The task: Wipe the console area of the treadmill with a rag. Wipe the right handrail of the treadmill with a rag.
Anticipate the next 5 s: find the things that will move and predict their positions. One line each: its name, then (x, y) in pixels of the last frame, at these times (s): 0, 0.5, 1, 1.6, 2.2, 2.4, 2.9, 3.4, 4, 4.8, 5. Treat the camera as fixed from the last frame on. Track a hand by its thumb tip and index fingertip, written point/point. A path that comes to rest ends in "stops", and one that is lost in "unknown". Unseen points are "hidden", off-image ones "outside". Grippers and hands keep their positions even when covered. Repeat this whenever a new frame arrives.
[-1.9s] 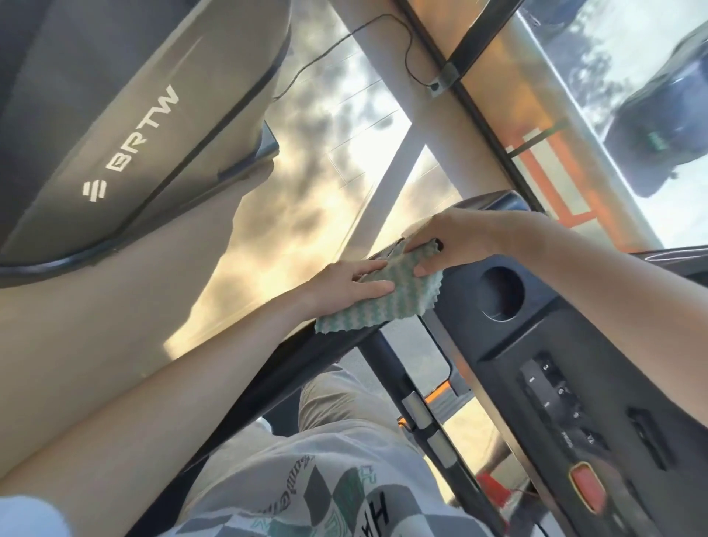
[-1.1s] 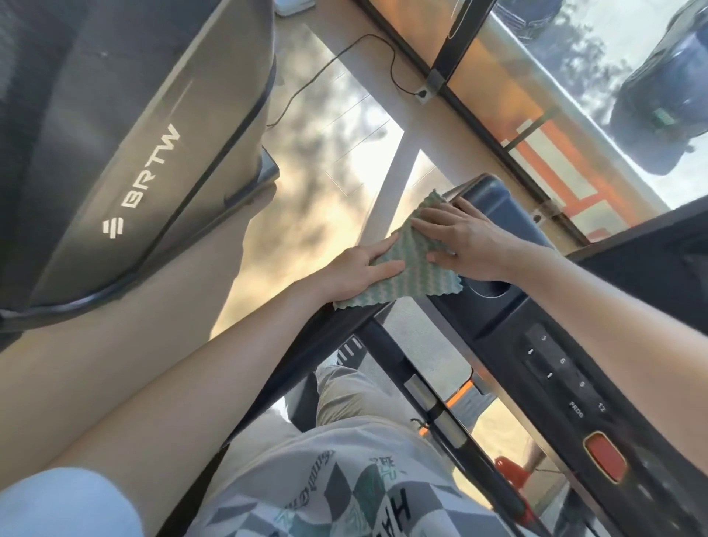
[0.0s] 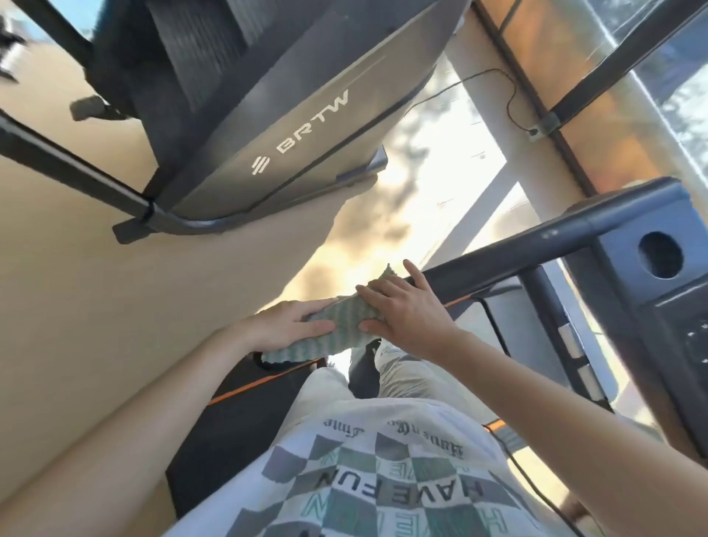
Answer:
green striped rag: (341, 322) (284, 351) (308, 333) (433, 311) (564, 334) (587, 371) (562, 326) (633, 271) (626, 267) (575, 452) (585, 534)
left hand: (339, 323)/(348, 300) (275, 354)/(275, 331) (299, 361)/(295, 337) (425, 313)/(425, 300) (457, 325)/(478, 281) (448, 325)/(475, 279) (453, 325)/(475, 279) (457, 324)/(477, 278) (462, 327)/(479, 277) (455, 331)/(476, 282) (511, 396)/(536, 370)
right hand: (362, 321)/(362, 289) (302, 353)/(294, 313) (336, 337)/(327, 325) (417, 341)/(437, 297) (562, 352)/(568, 330) (577, 395)/(588, 374) (555, 343)/(564, 323) (639, 293)/(646, 268) (625, 283)/(619, 273) (593, 462)/(595, 450) outside/(604, 535)

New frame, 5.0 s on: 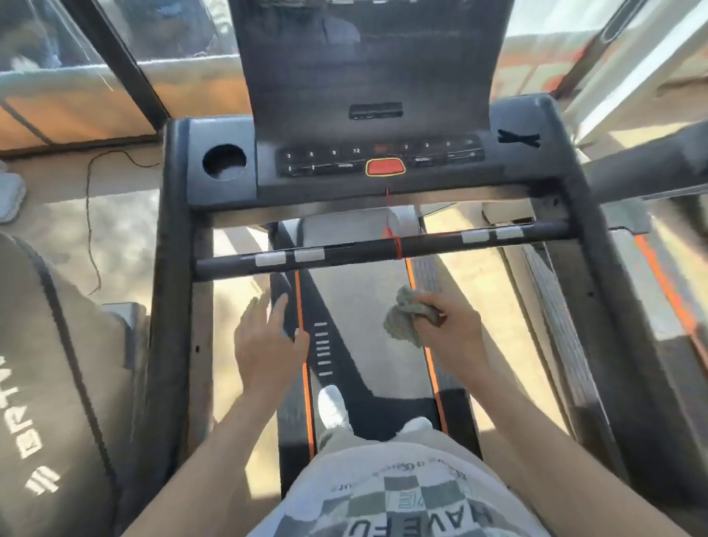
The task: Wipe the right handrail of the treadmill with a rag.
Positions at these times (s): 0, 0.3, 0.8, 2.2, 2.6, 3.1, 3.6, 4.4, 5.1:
green striped rag: (407, 317) (570, 298) (642, 350) (698, 460) (706, 506) outside outside outside outside
left hand: (297, 332)/(281, 302) (469, 300)/(470, 292) (633, 341)/(653, 321) (685, 436)/(683, 433) outside outside outside outside outside
right hand: (415, 318)/(410, 302) (568, 313)/(580, 297) (636, 367)/(651, 353) (698, 474)/outside outside outside outside outside outside

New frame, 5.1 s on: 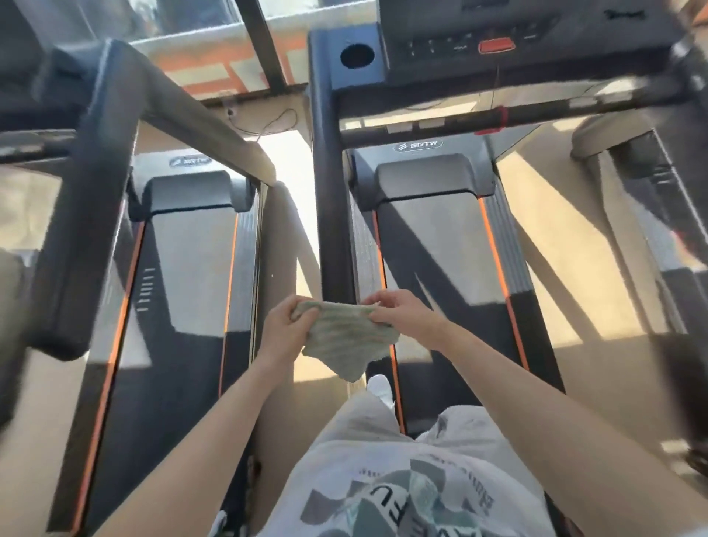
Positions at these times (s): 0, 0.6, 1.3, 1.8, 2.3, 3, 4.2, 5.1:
green striped rag: (347, 337) (351, 312) (345, 245) (335, 175) (330, 117) (335, 60) (354, 76) (330, 72)
left hand: (315, 312)/(317, 313) (339, 324)/(324, 305) (345, 254)/(320, 250) (335, 178)/(311, 177) (326, 121)/(311, 124) (326, 56)/(308, 56) (344, 99)/(329, 83) (330, 115)/(315, 100)
right hand: (369, 314)/(361, 313) (367, 297)/(357, 279) (353, 244)/(332, 235) (345, 179)/(325, 168) (324, 108)/(311, 111) (334, 47)/(322, 35) (349, 88)/(340, 70) (326, 77)/(312, 53)

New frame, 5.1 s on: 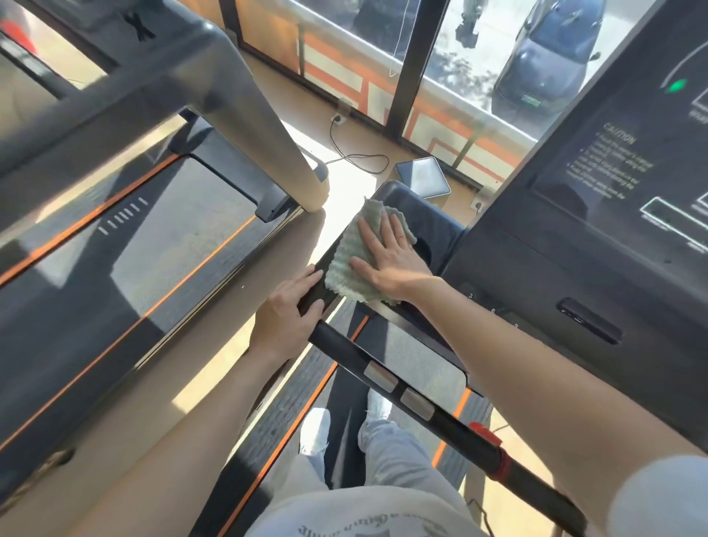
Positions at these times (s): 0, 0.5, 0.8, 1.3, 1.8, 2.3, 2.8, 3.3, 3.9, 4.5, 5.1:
green striped rag: (363, 252) (386, 247) (410, 211) (425, 248) (404, 246) (400, 266) (385, 237) (439, 223) (378, 269) (332, 263) (316, 286)
left hand: (319, 302)/(320, 271) (318, 302)/(320, 271) (319, 302)/(320, 272) (320, 301)/(321, 272) (320, 301)/(322, 271) (319, 301)/(321, 271) (319, 301)/(320, 271) (319, 300)/(321, 271) (320, 301)/(320, 270) (279, 345)/(269, 314) (271, 363)/(258, 336)
right hand: (351, 258)/(364, 216) (356, 299)/(353, 261) (381, 240)/(388, 208) (398, 295)/(412, 258) (350, 267)/(389, 232) (372, 343)/(382, 290) (363, 286)/(372, 245) (408, 248)/(432, 226) (366, 320)/(355, 286) (325, 299)/(314, 263) (312, 327)/(298, 285)

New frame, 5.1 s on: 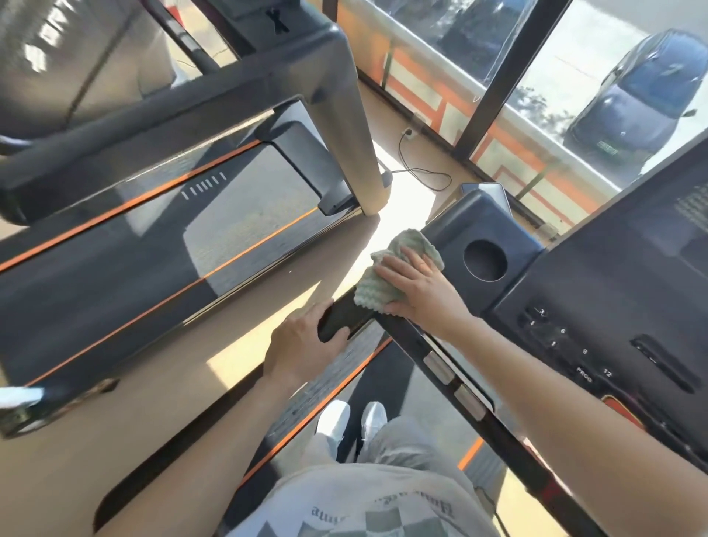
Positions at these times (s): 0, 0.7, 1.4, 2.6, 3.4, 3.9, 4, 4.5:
green striped rag: (395, 269) (374, 295) (334, 331) (114, 529) (159, 475) (226, 417) (222, 409) (214, 387)
left hand: (346, 326)/(335, 302) (360, 310)/(351, 285) (327, 373)/(308, 331) outside/(95, 515) (138, 463)/(162, 463) (218, 396)/(222, 407) (212, 392)/(208, 408) (187, 388)/(198, 422)
right hand: (384, 305)/(378, 266) (382, 314)/(365, 275) (359, 345)/(338, 311) (127, 523)/(106, 496) (171, 444)/(176, 431) (222, 393)/(225, 391) (234, 380)/(236, 385) (226, 371)/(247, 370)

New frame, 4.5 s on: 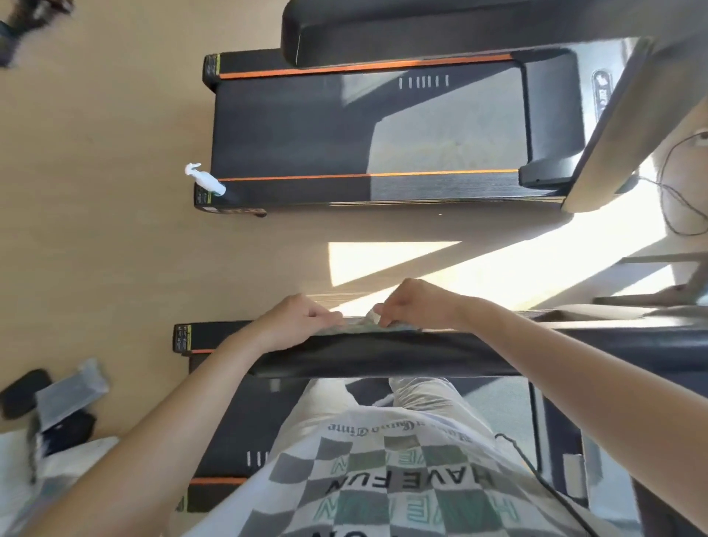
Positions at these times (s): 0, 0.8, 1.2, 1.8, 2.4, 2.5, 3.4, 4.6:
green striped rag: (363, 324) (398, 322) (488, 319) (629, 319) (658, 345) (650, 348) (635, 364) (549, 364)
left hand: (347, 314)/(333, 338) (368, 325)/(383, 323) (456, 321)/(466, 322) (588, 319)/(590, 331) (605, 340)/(622, 324) (594, 347)/(616, 330) (581, 376)/(619, 368) (497, 373)/(529, 362)
right hand: (379, 318)/(397, 332) (429, 318)/(406, 326) (523, 315)/(502, 320) (693, 314)/(660, 319) (659, 381)/(665, 368) (640, 382)/(649, 372) (595, 376)/(595, 373) (519, 377)/(521, 372)

